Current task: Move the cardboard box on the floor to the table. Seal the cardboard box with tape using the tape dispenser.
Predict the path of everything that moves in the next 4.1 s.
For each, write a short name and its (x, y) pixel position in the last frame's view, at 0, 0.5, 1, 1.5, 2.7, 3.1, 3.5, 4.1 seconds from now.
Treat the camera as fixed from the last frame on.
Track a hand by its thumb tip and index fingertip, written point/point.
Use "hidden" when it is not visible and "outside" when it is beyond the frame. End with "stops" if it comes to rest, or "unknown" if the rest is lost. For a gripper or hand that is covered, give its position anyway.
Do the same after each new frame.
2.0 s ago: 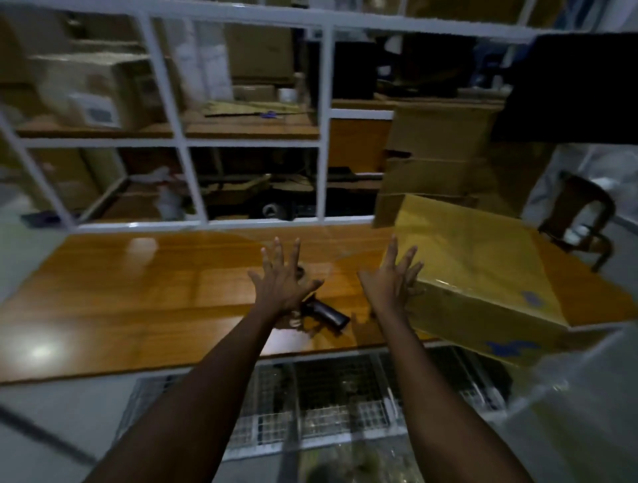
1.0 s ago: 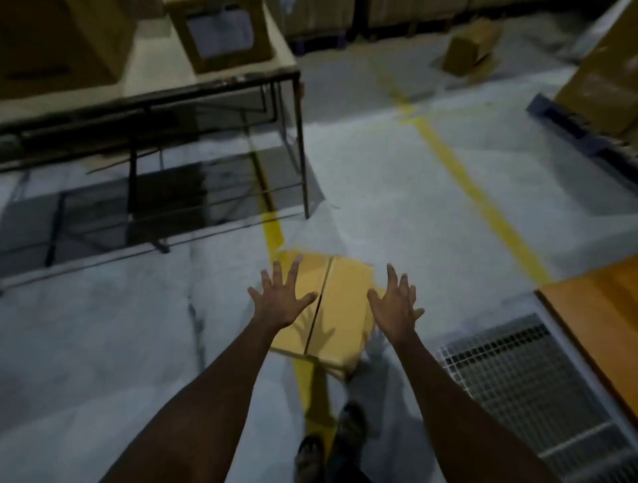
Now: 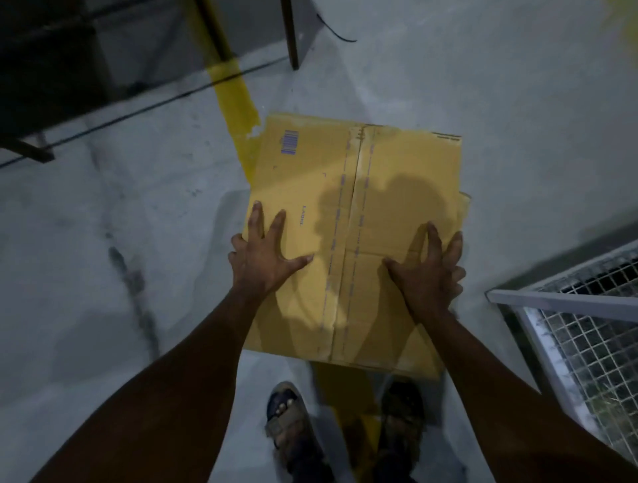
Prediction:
tan cardboard box with blue logo: (347, 244) (375, 92) hidden hidden hidden hidden hidden hidden
left hand: (313, 256)/(279, 212) (255, 92)/outside unknown
right hand: (385, 260)/(432, 226) (512, 80)/(574, 14) unknown

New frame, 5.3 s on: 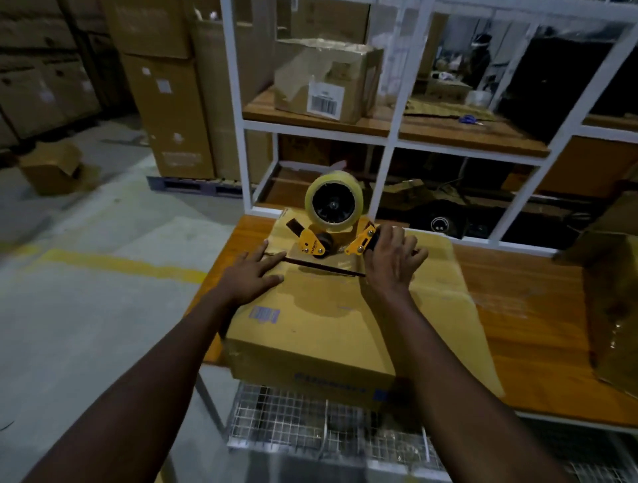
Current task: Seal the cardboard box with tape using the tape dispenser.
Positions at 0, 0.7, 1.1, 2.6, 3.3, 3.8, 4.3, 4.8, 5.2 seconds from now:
tan cardboard box with blue logo: (354, 304) (404, 307) stops
yellow and black tape dispenser: (334, 224) (349, 207) (347, 192) (343, 214) (328, 237) stops
left hand: (286, 276)/(284, 252) (302, 256)/(294, 237) (292, 226)/(294, 210) (292, 248)/(294, 257) (277, 264)/(275, 280) (288, 268)/(292, 282) (301, 275)/(293, 260) (310, 284)/(294, 246) (313, 281)/(300, 249)
right hand: (377, 247)/(383, 238) (382, 234)/(391, 222) (376, 222)/(388, 211) (371, 240)/(380, 227) (361, 259)/(365, 240) (363, 262)/(366, 240) (363, 261)/(367, 240) (364, 258)/(367, 239) (367, 254)/(368, 235)

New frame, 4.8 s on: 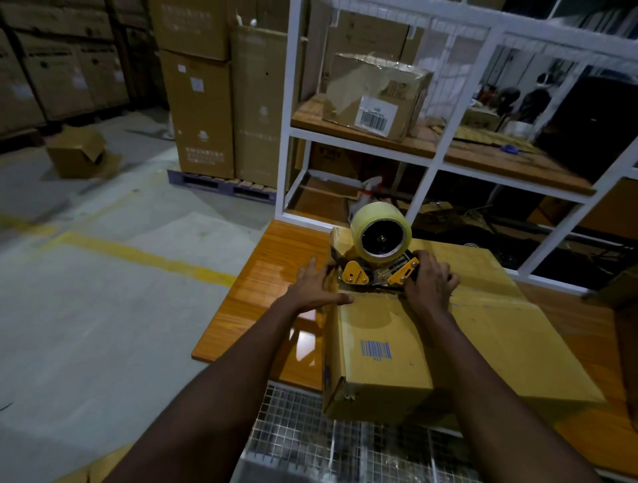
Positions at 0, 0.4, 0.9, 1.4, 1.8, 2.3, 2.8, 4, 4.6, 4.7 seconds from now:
tan cardboard box with blue logo: (449, 329) (449, 329) (448, 328) (449, 330) (444, 328) (448, 327) (440, 326) (383, 315) (398, 323) (400, 322)
yellow and black tape dispenser: (380, 255) (381, 255) (404, 266) (399, 270) (440, 277) (447, 277) (484, 284) (500, 293) (505, 294) (512, 295)
left hand: (354, 300)/(334, 258) (356, 297)/(340, 261) (352, 297)/(346, 265) (369, 298)/(349, 264) (366, 295)/(348, 264) (393, 305)/(373, 274) (388, 299)/(362, 267) (401, 304)/(383, 272) (490, 336)/(447, 289) (488, 335)/(446, 290)
right hand: (408, 278)/(412, 260) (411, 275)/(414, 256) (431, 283)/(438, 267) (429, 291)/(436, 270) (473, 300)/(482, 277) (487, 297)/(491, 276) (522, 309)/(525, 289) (536, 324)/(541, 302) (539, 328)/(544, 303) (547, 330)/(551, 305)

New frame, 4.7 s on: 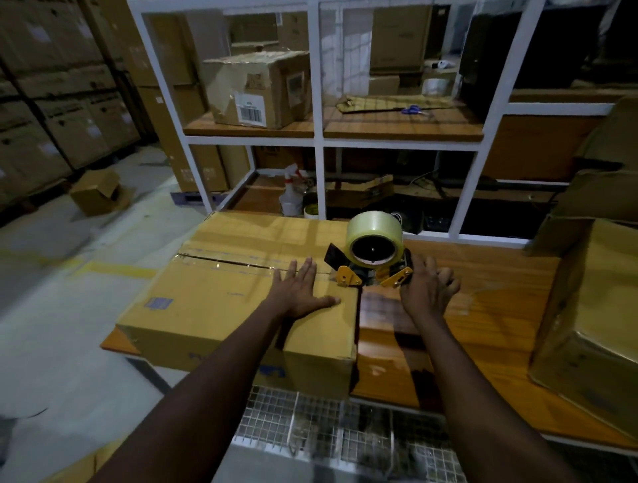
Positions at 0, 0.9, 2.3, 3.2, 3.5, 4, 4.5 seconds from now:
tan cardboard box with blue logo: (251, 297) (242, 293) (237, 293) (233, 296) (229, 293) stops
yellow and black tape dispenser: (374, 257) (375, 266) (370, 277) (401, 265) (406, 241) (406, 227) (301, 223)
left hand: (336, 299)/(313, 262) (340, 302)/(323, 263) (345, 303)/(325, 263) (346, 303)/(340, 274) (348, 300)/(342, 264) (346, 294)/(343, 265) (216, 267)/(218, 246)
right hand: (410, 287)/(412, 261) (413, 295)/(417, 274) (399, 301)/(403, 305) (424, 289)/(428, 299) (427, 268)/(430, 273) (427, 251)/(431, 259) (334, 239)/(334, 244)

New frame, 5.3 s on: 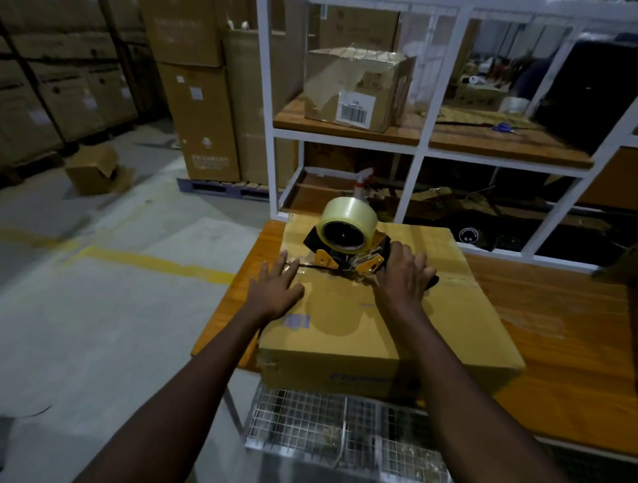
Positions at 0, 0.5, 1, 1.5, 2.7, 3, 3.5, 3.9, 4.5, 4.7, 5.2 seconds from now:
tan cardboard box with blue logo: (379, 304) (402, 311) (420, 326) (473, 333) (477, 344) stops
yellow and black tape dispenser: (347, 241) (370, 233) (394, 249) (463, 281) (457, 300) (464, 293) (458, 280) (461, 285) (441, 318) (434, 320) (424, 333)
left hand: (304, 284)/(297, 257) (309, 292)/(319, 268) (361, 333)/(354, 314) (467, 378)/(439, 353) (379, 335)/(369, 307) (375, 336)/(381, 314) (406, 328)/(420, 348) (396, 333)/(402, 340) (355, 349)/(356, 357) (348, 352)/(352, 357) (362, 357)/(353, 379)
right hand: (381, 267)/(389, 255) (404, 262)/(410, 254) (426, 275)/(435, 270) (506, 311)/(517, 301) (491, 344)/(505, 336) (487, 340)/(504, 330) (477, 329)/(491, 317) (472, 336)/(488, 333) (469, 354)/(481, 341) (462, 353)/(476, 342) (467, 364)/(475, 350)

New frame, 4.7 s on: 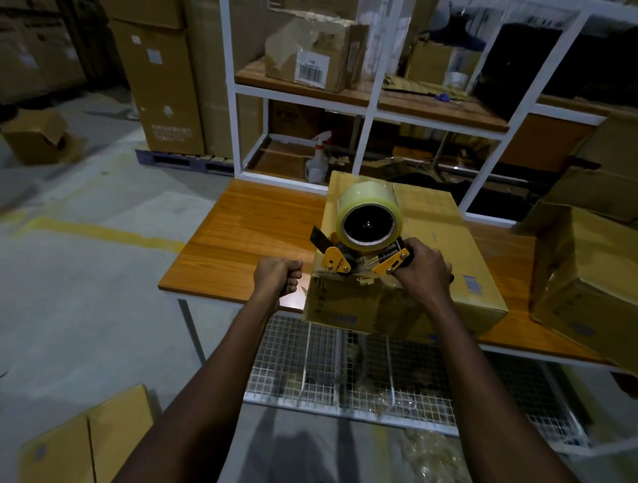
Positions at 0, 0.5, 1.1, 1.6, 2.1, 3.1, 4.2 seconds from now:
tan cardboard box with blue logo: (401, 259) (401, 259) (401, 259) (405, 258) (405, 257) (418, 257) (424, 262)
yellow and black tape dispenser: (367, 236) (359, 247) (360, 252) (358, 257) (401, 266) (434, 276) (519, 298)
left hand: (299, 267)/(302, 269) (311, 272)/(303, 289) (314, 299)/(308, 275) (327, 290)/(316, 254) (325, 291)/(316, 268) (399, 307)/(371, 266) (441, 320)/(410, 280)
right hand: (387, 259)/(398, 251) (390, 268)/(397, 257) (391, 271)/(398, 262) (395, 275)/(403, 265) (438, 285)/(447, 269) (482, 298)/(483, 281) (565, 323)/(566, 302)

